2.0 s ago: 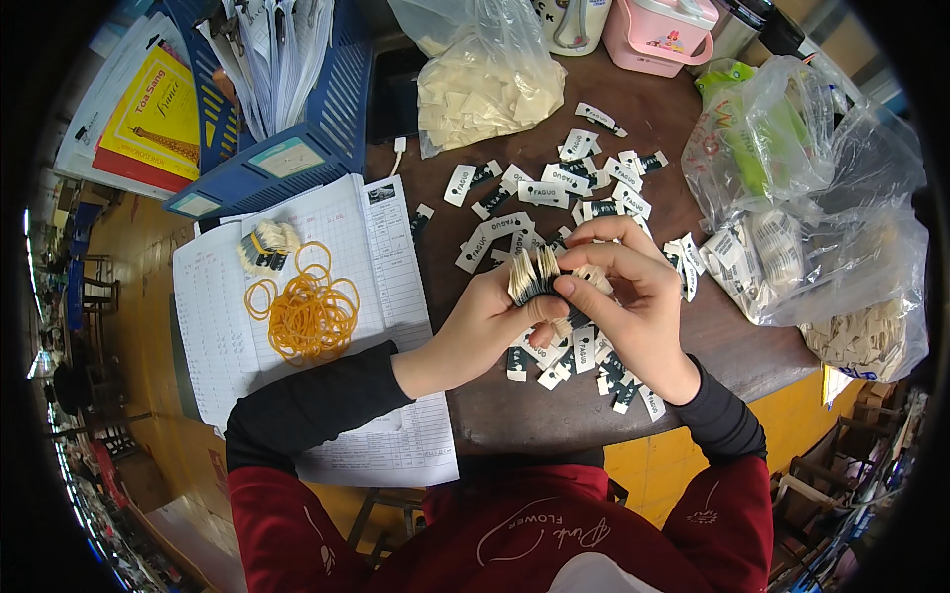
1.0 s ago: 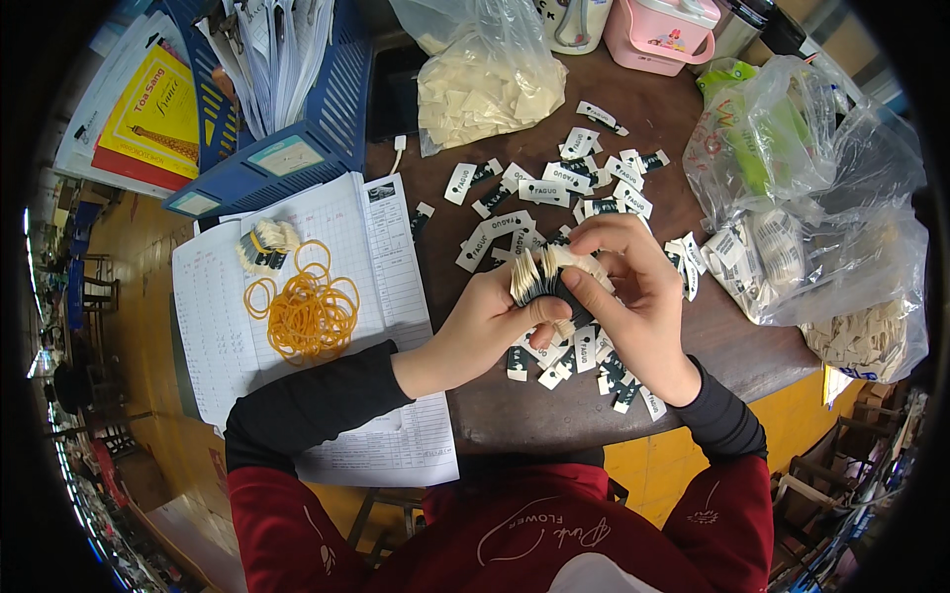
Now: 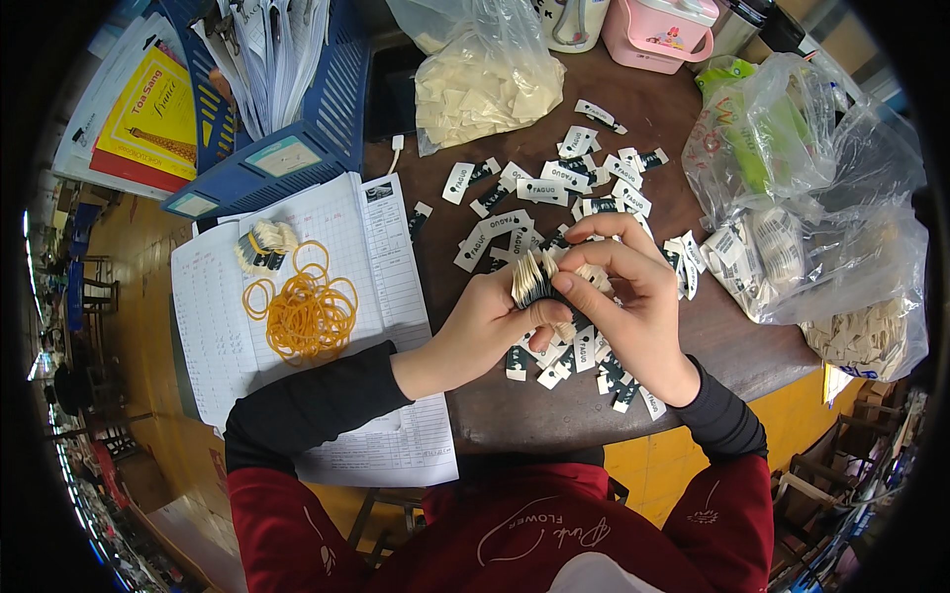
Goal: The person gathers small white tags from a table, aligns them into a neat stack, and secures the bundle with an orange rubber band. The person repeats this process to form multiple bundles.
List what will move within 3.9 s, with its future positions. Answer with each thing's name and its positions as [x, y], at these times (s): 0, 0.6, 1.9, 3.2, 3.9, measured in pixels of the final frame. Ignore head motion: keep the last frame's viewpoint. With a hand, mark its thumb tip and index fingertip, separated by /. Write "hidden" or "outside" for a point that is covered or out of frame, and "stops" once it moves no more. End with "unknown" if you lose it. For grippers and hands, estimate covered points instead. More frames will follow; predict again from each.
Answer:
left hand: [567, 310]/[564, 295] [570, 314]/[564, 306] [559, 310]/[562, 306] [568, 311]/[579, 290] [570, 317]/[565, 314]

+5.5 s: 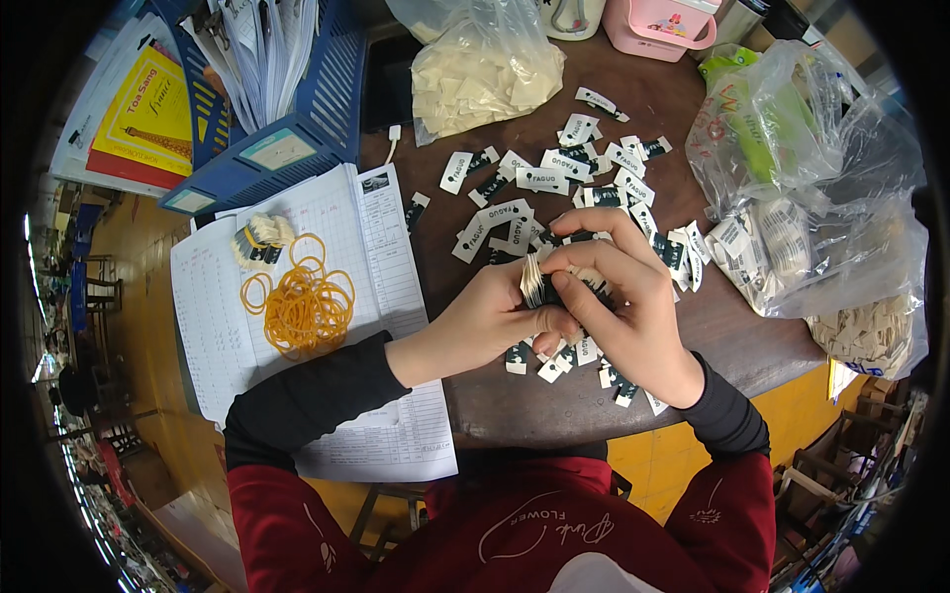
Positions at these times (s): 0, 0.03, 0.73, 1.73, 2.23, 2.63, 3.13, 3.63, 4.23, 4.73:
stack of white and dark tags: [561, 286] [561, 286] [570, 284] [571, 285] [571, 285] [570, 288] [578, 279] [581, 282] [570, 261] [561, 245]
small white tag: hidden hidden hidden hidden hidden hidden [538, 282] [526, 309] [549, 365] hidden
left hand: [574, 320]/[568, 312] [574, 320]/[568, 312] [574, 311]/[565, 312] [576, 312]/[565, 310] [577, 313]/[565, 314] [561, 310]/[574, 290] [542, 290]/[582, 259] [532, 270]/[582, 261] [518, 245]/[576, 241] [505, 235]/[562, 232]
right hand: [555, 288]/[555, 266] [555, 290]/[555, 269] [552, 291]/[555, 266] [555, 291]/[555, 267] [555, 289]/[554, 266] [565, 293]/[562, 276] [559, 301]/[559, 276] [550, 318]/[540, 299] [575, 357]/[567, 363] [632, 259]/[624, 179]

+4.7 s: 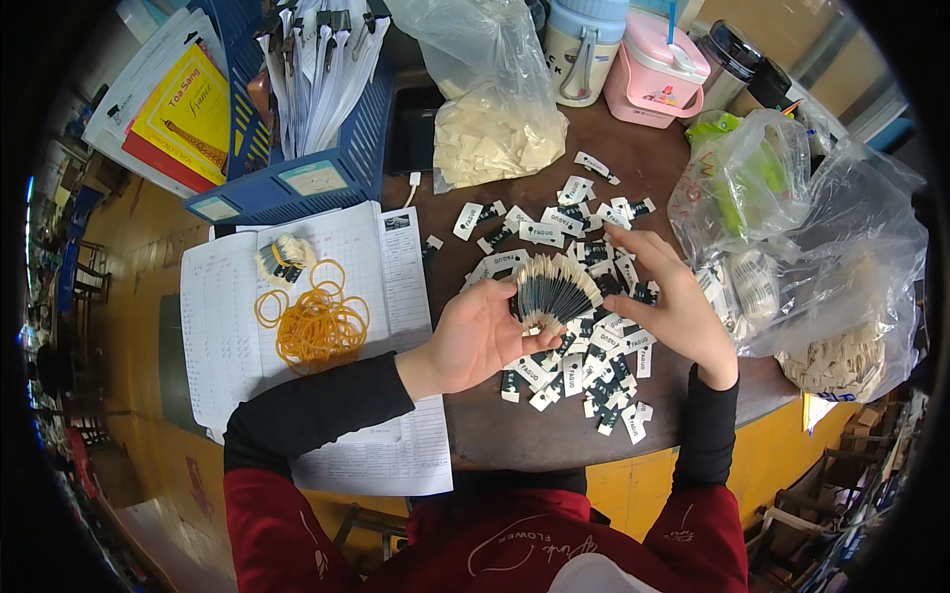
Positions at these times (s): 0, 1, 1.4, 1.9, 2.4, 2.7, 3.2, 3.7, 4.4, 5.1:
stack of white and dark tags: [555, 294] [559, 315] [553, 316] [364, 395] [361, 400] [360, 399] [351, 406] [353, 410] [349, 408] [328, 413]
left hand: [508, 283]/[556, 283] [541, 292]/[574, 304] [545, 295]/[569, 300] [367, 414]/[355, 377] [375, 424]/[341, 365] [369, 424]/[341, 365] [366, 423]/[330, 357] [357, 427]/[341, 385] [352, 424]/[337, 391] [335, 436]/[314, 387]
right hand: [615, 308]/[612, 239] [602, 319]/[571, 279] [587, 321]/[559, 283] [417, 452]/[399, 393] [382, 438]/[361, 371] [368, 445]/[356, 373] [380, 422]/[344, 376] [380, 415]/[355, 385] [366, 354]/[360, 342] [338, 382]/[333, 373]

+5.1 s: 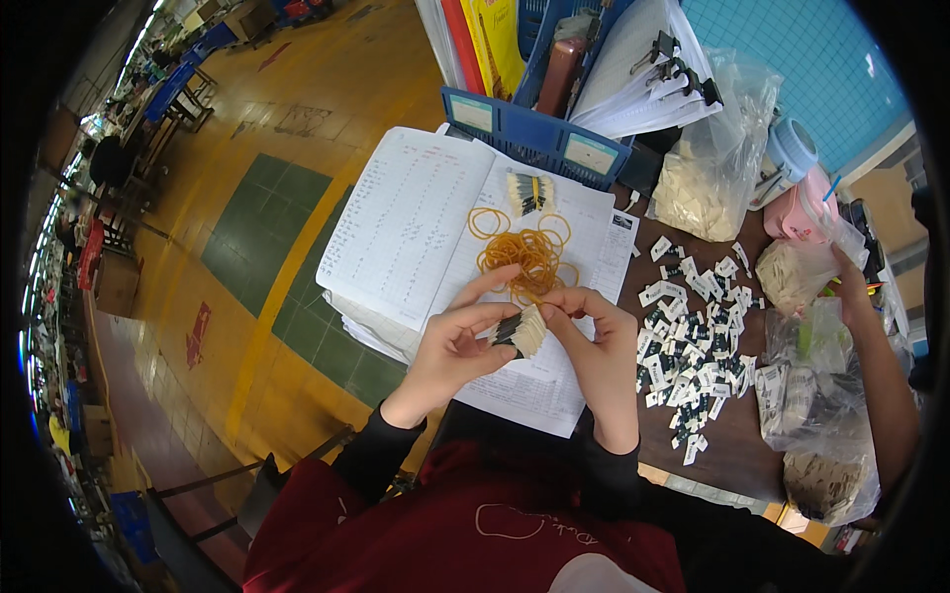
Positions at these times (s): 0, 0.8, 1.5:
stack of white and dark tags: [520, 332] [448, 269] [532, 332]
orange rubber band: [534, 299] [508, 330] [496, 375]
left hand: [512, 354]/[520, 306] [441, 280]/[460, 254] [518, 340]/[527, 312]
right hand: [548, 312]/[545, 303] [567, 384]/[573, 387] [484, 437]/[485, 410]

